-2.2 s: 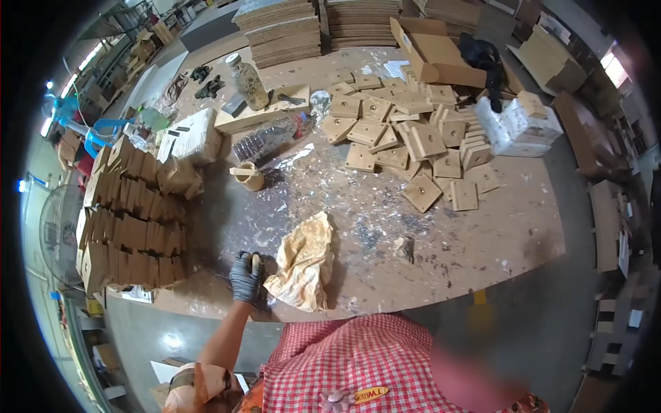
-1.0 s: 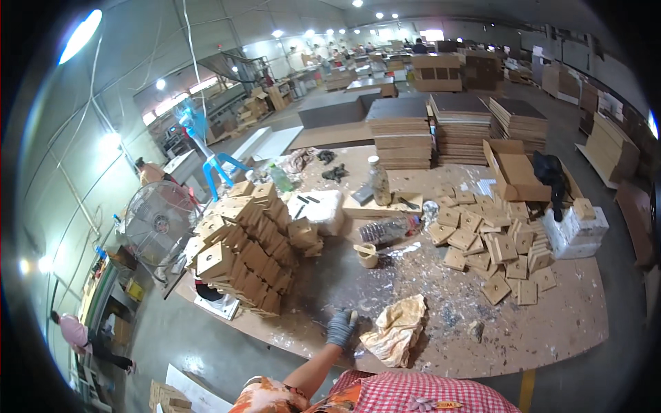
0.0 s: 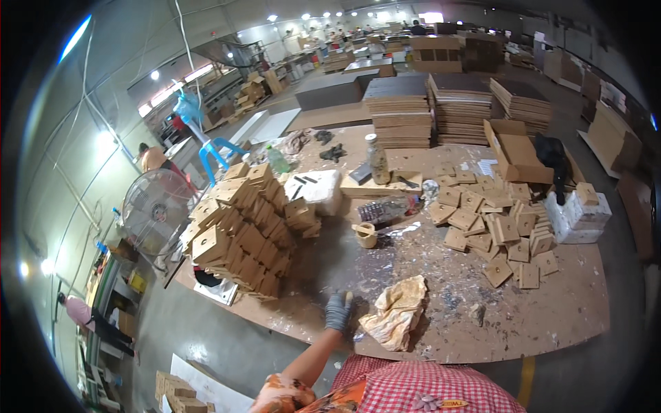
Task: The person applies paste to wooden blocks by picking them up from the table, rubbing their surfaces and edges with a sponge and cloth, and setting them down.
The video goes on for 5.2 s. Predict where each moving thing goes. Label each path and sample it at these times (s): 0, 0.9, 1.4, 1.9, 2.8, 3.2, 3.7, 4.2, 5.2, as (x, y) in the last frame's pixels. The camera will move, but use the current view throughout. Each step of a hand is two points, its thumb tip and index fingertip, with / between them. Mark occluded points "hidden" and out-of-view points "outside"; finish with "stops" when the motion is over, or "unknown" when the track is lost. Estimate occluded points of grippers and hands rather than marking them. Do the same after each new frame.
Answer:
square wooden block with center hole: hidden hidden hidden hidden (472, 280) (406, 291) (404, 299) (443, 283) (431, 279)
small paste-stained sponge: (477, 314) (477, 314) (477, 314) (477, 314) (477, 314) (473, 317) (477, 296) (482, 267) (468, 265)
left hand: (350, 295)/(347, 293) (349, 295)/(346, 295) (343, 292)/(343, 294) (344, 295)/(345, 298) (430, 283)/(432, 279) (398, 280)/(406, 280) (397, 292)/(405, 293) (434, 281)/(438, 279) (444, 293)/(441, 290)
right hand: (474, 348)/(472, 347) (483, 384)/(482, 387) outside (506, 366)/(509, 368) (459, 299)/(469, 281) (461, 326)/(474, 309) (461, 320)/(470, 311) (488, 267)/(474, 259) (450, 289)/(454, 268)

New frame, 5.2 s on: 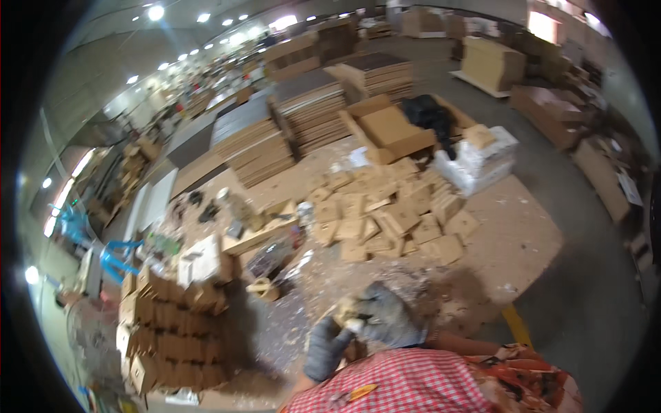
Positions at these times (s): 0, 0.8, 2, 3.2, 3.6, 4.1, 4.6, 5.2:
square wooden block with center hole: (333, 318) (356, 320) (352, 324) (340, 308) (334, 310) (353, 322) (329, 299) (334, 305)
small paste-stained sponge: (349, 310) (387, 283) (363, 290) (361, 319) (390, 287) (366, 301) (350, 321) (374, 284)
left hand: (353, 325)/(349, 322) (350, 328)/(350, 317) (346, 328)/(346, 321) (337, 316)/(338, 310) (330, 313)/(333, 307) (347, 324)/(350, 318) (320, 308)/(326, 305) (326, 311)/(334, 305)
right hand: (352, 327)/(342, 309) (386, 298)/(384, 282) (364, 307)/(362, 289) (361, 339)/(354, 320) (384, 300)/(387, 286) (372, 313)/(370, 292) (357, 334)/(352, 316) (375, 297)/(379, 279)

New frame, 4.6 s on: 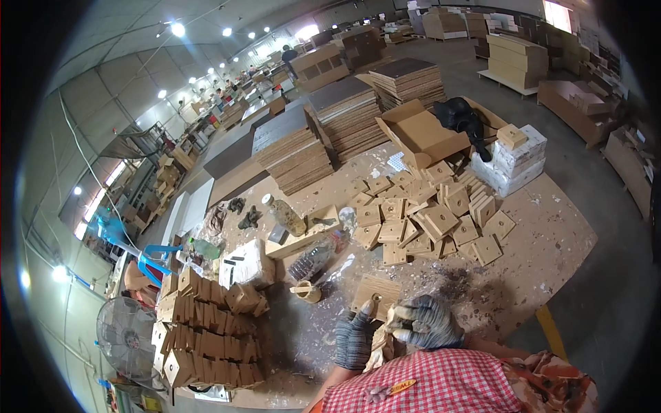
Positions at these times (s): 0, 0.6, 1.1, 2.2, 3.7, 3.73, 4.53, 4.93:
square wooden block with center hole: (376, 297) (380, 303) (380, 306) (404, 318) (391, 303) (392, 304) (382, 319) (381, 316)
small paste-stained sponge: (397, 317) (421, 280) (415, 289) (419, 294) (409, 300) (406, 302) (418, 280) (404, 290)
left hand: (367, 306)/(372, 303) (372, 308)/(380, 303) (369, 311)/(380, 304) (403, 330)/(399, 312) (375, 313)/(390, 316) (375, 313)/(390, 317) (375, 319)/(391, 325) (384, 322)/(397, 327)
right hand: (401, 331)/(398, 313) (421, 294)/(425, 276) (416, 309)/(421, 286) (424, 310)/(423, 287) (419, 318)/(421, 294) (415, 319)/(417, 295) (420, 301)/(425, 274) (409, 306)/(412, 283)

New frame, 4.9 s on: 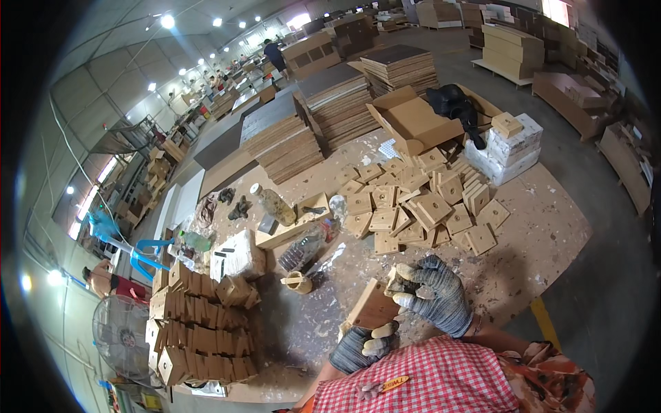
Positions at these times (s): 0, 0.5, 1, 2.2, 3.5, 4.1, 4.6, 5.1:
square wooden block with center hole: (374, 308) (375, 298) (370, 304) (348, 306) (358, 296) (366, 298) (366, 302) (385, 311)
stained cream cloth: (346, 329) (346, 329) hidden hidden (360, 339) (360, 293) (374, 293) (357, 292)
small paste-stained sponge: (397, 282) (408, 291) (371, 303) (419, 275) (437, 272) stops
left hand: (377, 313)/(391, 319) (378, 317)/(398, 314) (374, 309)/(381, 318) (365, 310)/(379, 307) (357, 309)/(366, 299) (369, 309)/(366, 297) (365, 311)/(367, 299) (380, 316)/(383, 308)
right hand: (403, 298)/(406, 274) (412, 303)/(414, 282) (383, 321)/(374, 292) (421, 291)/(423, 268) (385, 314)/(380, 306) (390, 309)/(389, 297) (408, 284)/(408, 275) (403, 288)/(402, 282)

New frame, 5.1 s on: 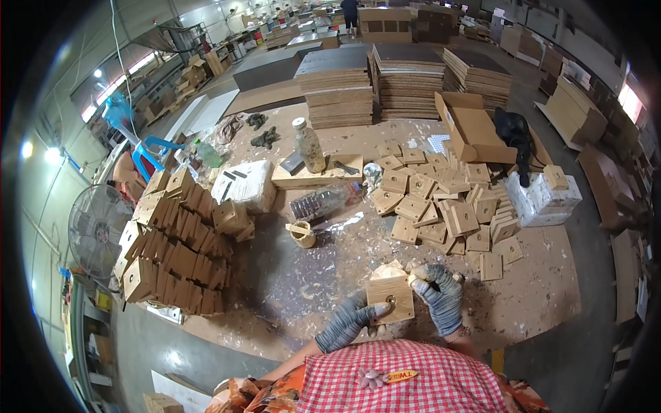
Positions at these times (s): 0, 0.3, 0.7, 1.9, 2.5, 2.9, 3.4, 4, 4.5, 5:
square wooden block with center hole: (390, 299) (398, 302) (391, 295) (384, 291) (390, 299) (383, 301) (393, 309) (396, 304) (389, 296) (375, 316)
stained cream cloth: (393, 274) (392, 274) (414, 276) (416, 302) (398, 281) (390, 277) (410, 282) (428, 286) stops
left hand: (386, 303)/(387, 295) (395, 309)/(396, 298) (388, 300)/(390, 292) (381, 297)/(387, 301) (383, 313)/(385, 290) (381, 312)/(378, 289) (382, 309)/(383, 286) (363, 288)/(371, 270) (378, 305)/(369, 274) (366, 297)/(364, 302)
right hand: (415, 283)/(416, 277) (427, 279)/(429, 272) (427, 289)/(426, 280) (418, 292)/(419, 284) (421, 297)/(417, 289) (403, 307)/(407, 285) (406, 309)/(402, 300) (408, 307)/(396, 305) (401, 311)/(400, 291) (394, 316)/(392, 302)

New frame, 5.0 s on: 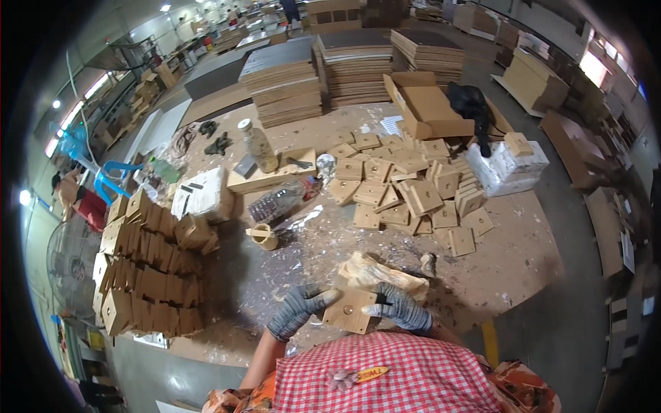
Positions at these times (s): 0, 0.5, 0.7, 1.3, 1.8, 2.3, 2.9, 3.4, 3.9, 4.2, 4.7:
square wooden block with center hole: (349, 310) (348, 284) (348, 282) (354, 291) (357, 291) (348, 285) (354, 294) (345, 282) (349, 286) (351, 288) (358, 297)
small paste-stained sponge: (428, 263) (428, 264) (433, 262) (385, 273) (391, 275) (380, 297) (384, 274) (377, 311) (381, 296) (378, 297) (407, 256)
left hand: (335, 293)/(336, 297) (343, 300)/(348, 288) (348, 300)/(350, 284) (357, 296)/(356, 283) (358, 293)/(359, 286) (347, 288)/(351, 281) (356, 295)/(358, 288) (340, 283)/(347, 282) (347, 287)/(351, 280) (348, 289)/(354, 284) (353, 296)/(357, 289)
right hand: (368, 307)/(365, 293) (420, 272)/(434, 263) (428, 265)/(436, 260) (390, 282)/(389, 257) (397, 279)/(391, 263) (386, 308)/(386, 288) (388, 284)/(390, 264) (390, 319)/(388, 306) (384, 309)/(391, 287) (381, 306)/(390, 286) (406, 260)/(416, 253)

